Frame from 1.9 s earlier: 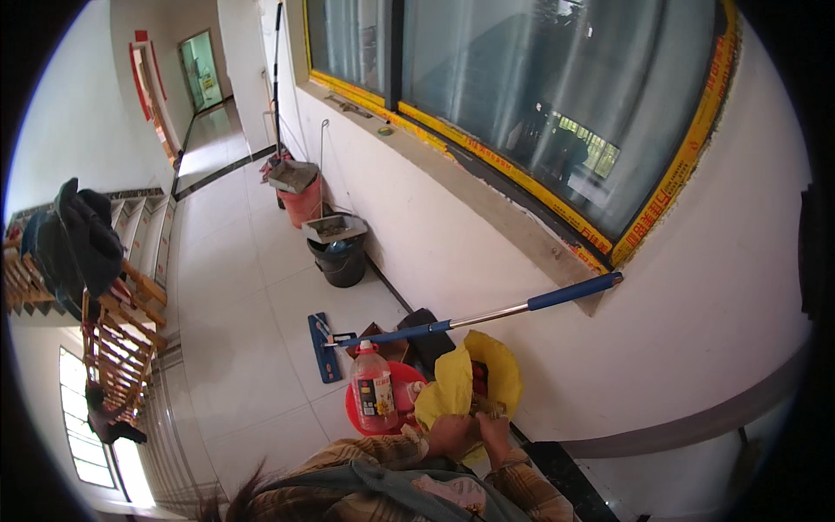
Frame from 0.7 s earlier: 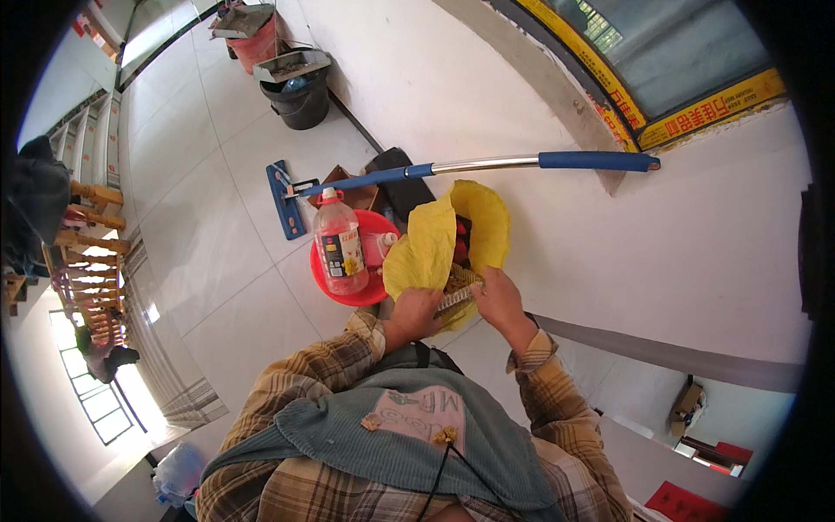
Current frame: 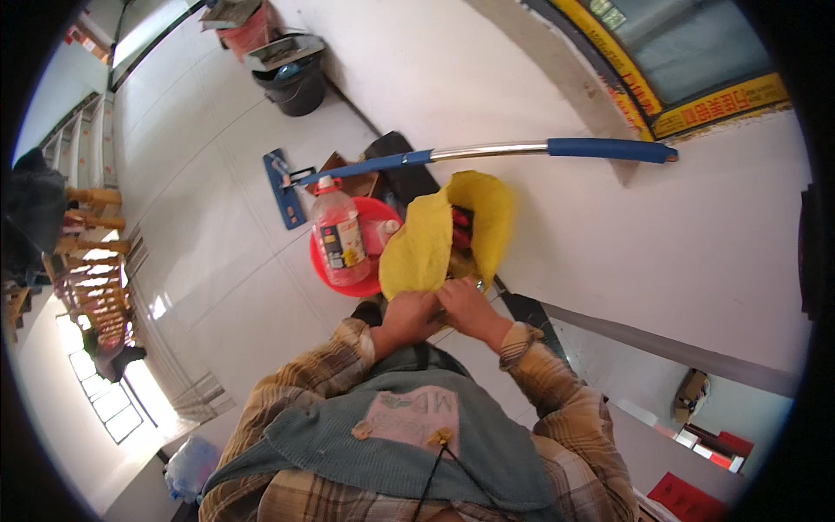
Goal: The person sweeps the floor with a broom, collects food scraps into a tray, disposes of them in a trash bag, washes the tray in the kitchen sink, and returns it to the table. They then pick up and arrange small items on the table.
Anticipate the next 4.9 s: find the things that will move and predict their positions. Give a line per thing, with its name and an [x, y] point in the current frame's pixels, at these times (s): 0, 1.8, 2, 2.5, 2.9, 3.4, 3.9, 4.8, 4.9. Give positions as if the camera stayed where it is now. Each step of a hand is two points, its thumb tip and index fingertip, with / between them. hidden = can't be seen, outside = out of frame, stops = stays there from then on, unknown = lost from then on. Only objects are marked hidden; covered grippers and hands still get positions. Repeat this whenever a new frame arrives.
square clear glass tray: [467, 277] [455, 290] [451, 286] [455, 266] [463, 265] [448, 270] [445, 266] [448, 266] [444, 258]
large yellow woven trash sack: [445, 239] [441, 234] [444, 233] [439, 230] [455, 238] [435, 224] stops
pile of brown food scraps: [462, 265] [435, 264] [442, 259] hidden hidden hidden hidden [402, 231] [402, 231]
left hand: [437, 323]/[431, 307] [417, 267]/[421, 257] [432, 268]/[439, 260] [416, 265]/[416, 259] [429, 286]/[443, 286] [414, 278]/[414, 275] [408, 279]/[414, 275] [386, 246]/[390, 239] [384, 238]/[384, 234]
right hand: [444, 311]/[442, 301] [454, 305]/[450, 302] [452, 303]/[448, 301] [460, 295]/[457, 292] [456, 294]/[454, 292] [456, 297]/[453, 294] [452, 294]/[449, 291] [447, 286]/[444, 279] [445, 287]/[443, 280]

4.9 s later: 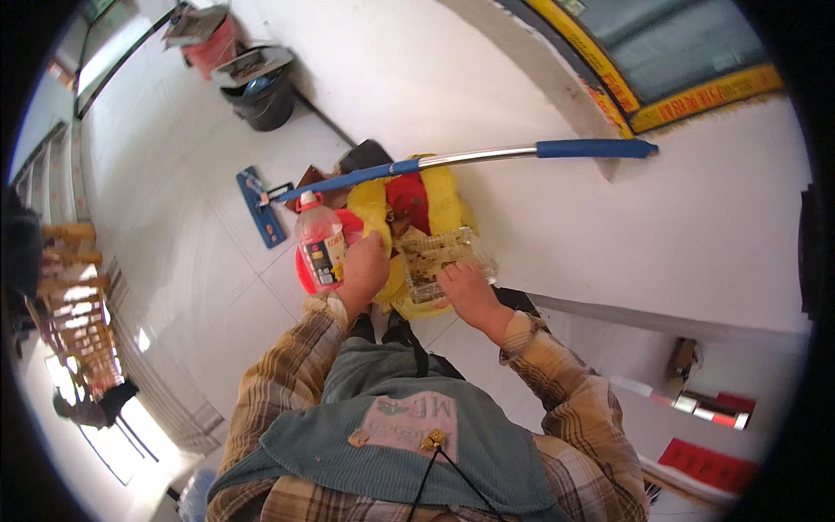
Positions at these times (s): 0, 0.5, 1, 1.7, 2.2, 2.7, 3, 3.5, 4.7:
square clear glass tray: [446, 264] [486, 339] [495, 438] [465, 519] outside outside outside outside [589, 492]
left hand: [385, 250]/[384, 246] [351, 237]/[348, 235] [471, 342]/[490, 325] [683, 439]/[695, 443] [623, 471]/[633, 475] [556, 510]/[563, 514] [638, 433]/[650, 429] [586, 352]/[593, 344] [599, 426]/[602, 421]
right hand: [450, 291]/[447, 285] [479, 360]/[483, 355] [479, 447]/[485, 445] [450, 519]/outside outside outside outside outside [578, 500]/[587, 496]

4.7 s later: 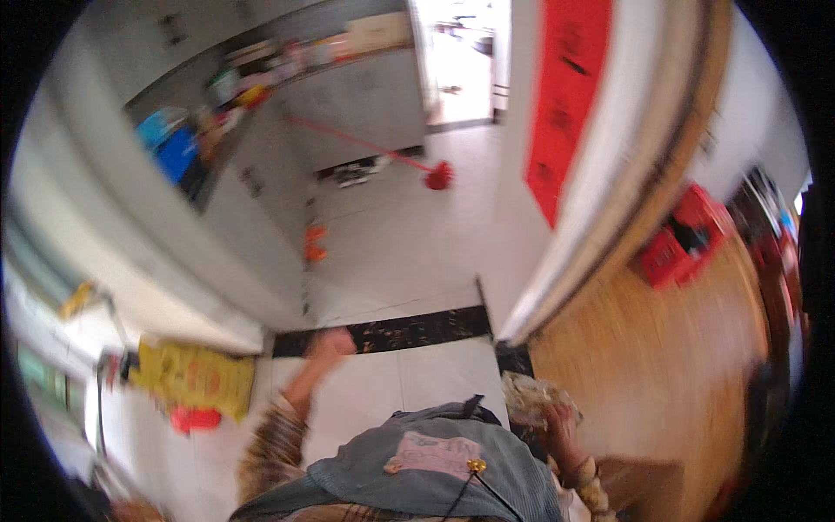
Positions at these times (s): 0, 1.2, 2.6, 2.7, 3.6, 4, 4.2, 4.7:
square clear glass tray: [538, 402] [629, 428] [706, 419] [713, 411] hidden hidden hidden hidden
left hand: [347, 346]/[346, 339] [613, 403]/[617, 401] [713, 403]/[713, 397] [721, 395]/[720, 389] unknown
right hand: [537, 428]/[543, 410] [612, 459]/[619, 451] [647, 513]/[645, 518] [657, 520]/outside outside unknown

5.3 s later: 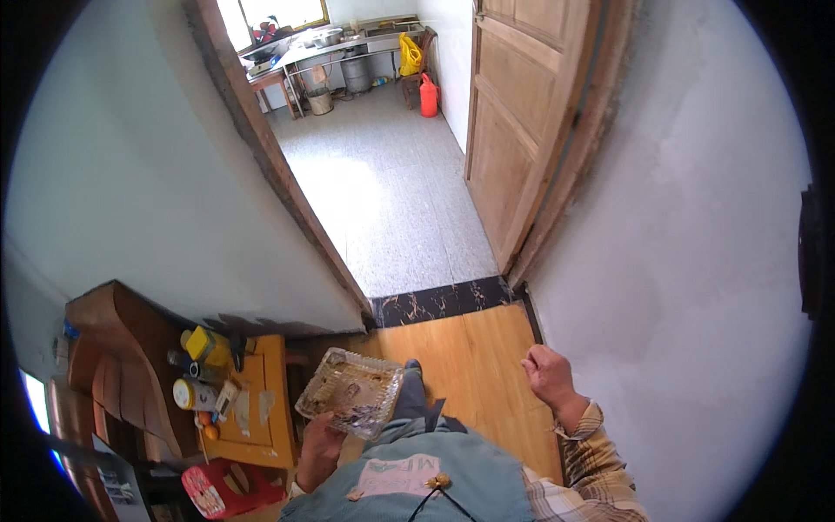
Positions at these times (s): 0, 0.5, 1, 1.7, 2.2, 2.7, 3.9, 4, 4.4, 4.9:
square clear glass tray: [350, 393] [393, 228] [365, 175] [357, 110] [347, 90] [351, 73] [356, 36] [358, 34] [375, 36] [396, 40]
grey-white dishcloth: hidden hidden [363, 40] [363, 40] [363, 40] [363, 40] hidden hidden [401, 35] [402, 30]
left hand: [332, 414]/[340, 403] [370, 239]/[373, 236] [353, 183]/[357, 184] [348, 113]/[349, 116] [340, 90]/[341, 94] [346, 74]/[346, 78] [349, 34]/[350, 37] [351, 33]/[352, 35] [369, 36]/[370, 38] [390, 41]/[392, 42]
right hand: [527, 360]/[535, 359] [529, 266]/[535, 269] [485, 155]/[490, 155] [469, 106]/[470, 107] [438, 74]/[440, 74] [409, 54]/[410, 54] [361, 48]/[361, 46] [365, 42]/[365, 42] [404, 33]/[406, 35] [403, 31]/[405, 30]

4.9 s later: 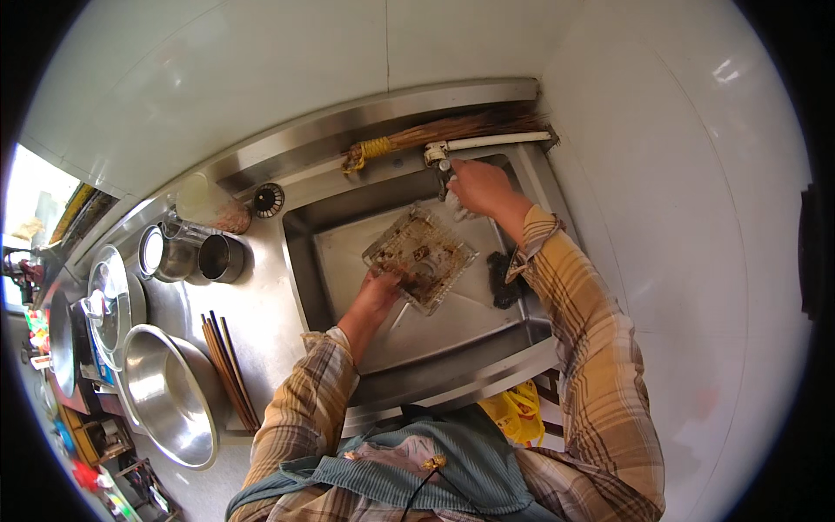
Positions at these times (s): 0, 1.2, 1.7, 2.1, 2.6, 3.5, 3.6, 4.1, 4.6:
grey-white dishcloth: [455, 204] [437, 233] [421, 268] [426, 244] [438, 236] [425, 232] [424, 233] [442, 234] [407, 261]
left hand: [397, 277]/[401, 260] [412, 274]/[414, 260] [410, 276]/[410, 266] [404, 272]/[405, 260] [406, 257]/[400, 249] [399, 248]/[395, 241] [398, 248]/[394, 240] [405, 250]/[397, 248] [389, 242]/[393, 242]
right hand: [454, 187]/[459, 170] [436, 237]/[448, 228] [433, 275]/[420, 276] [439, 262]/[427, 248] [444, 247]/[446, 234] [431, 240]/[422, 227] [435, 242]/[429, 230] [435, 241]/[440, 231] [417, 270]/[409, 261]

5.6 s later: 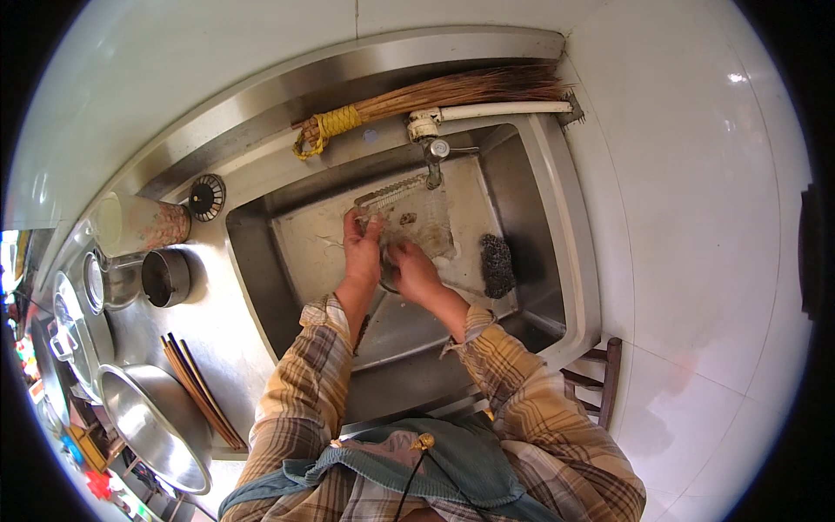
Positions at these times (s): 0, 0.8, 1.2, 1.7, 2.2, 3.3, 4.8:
square clear glass tray: [406, 227] [399, 225] [405, 229] [408, 229] [409, 243] [409, 219] [382, 255]
grey-white dishcloth: [393, 248] [413, 251] [384, 246] [388, 235] [399, 232] [480, 240] [448, 192]
left hand: [378, 219]/[368, 208] [370, 221]/[358, 208] [370, 226]/[362, 215] [372, 224]/[363, 211] [375, 236]/[366, 226] [391, 230]/[371, 208] [342, 258]/[329, 255]
right hand: [395, 267]/[391, 249] [425, 248]/[420, 233] [389, 258]/[385, 247] [395, 244]/[390, 229] [405, 233]/[405, 221] [474, 240]/[477, 231] [456, 188]/[457, 168]

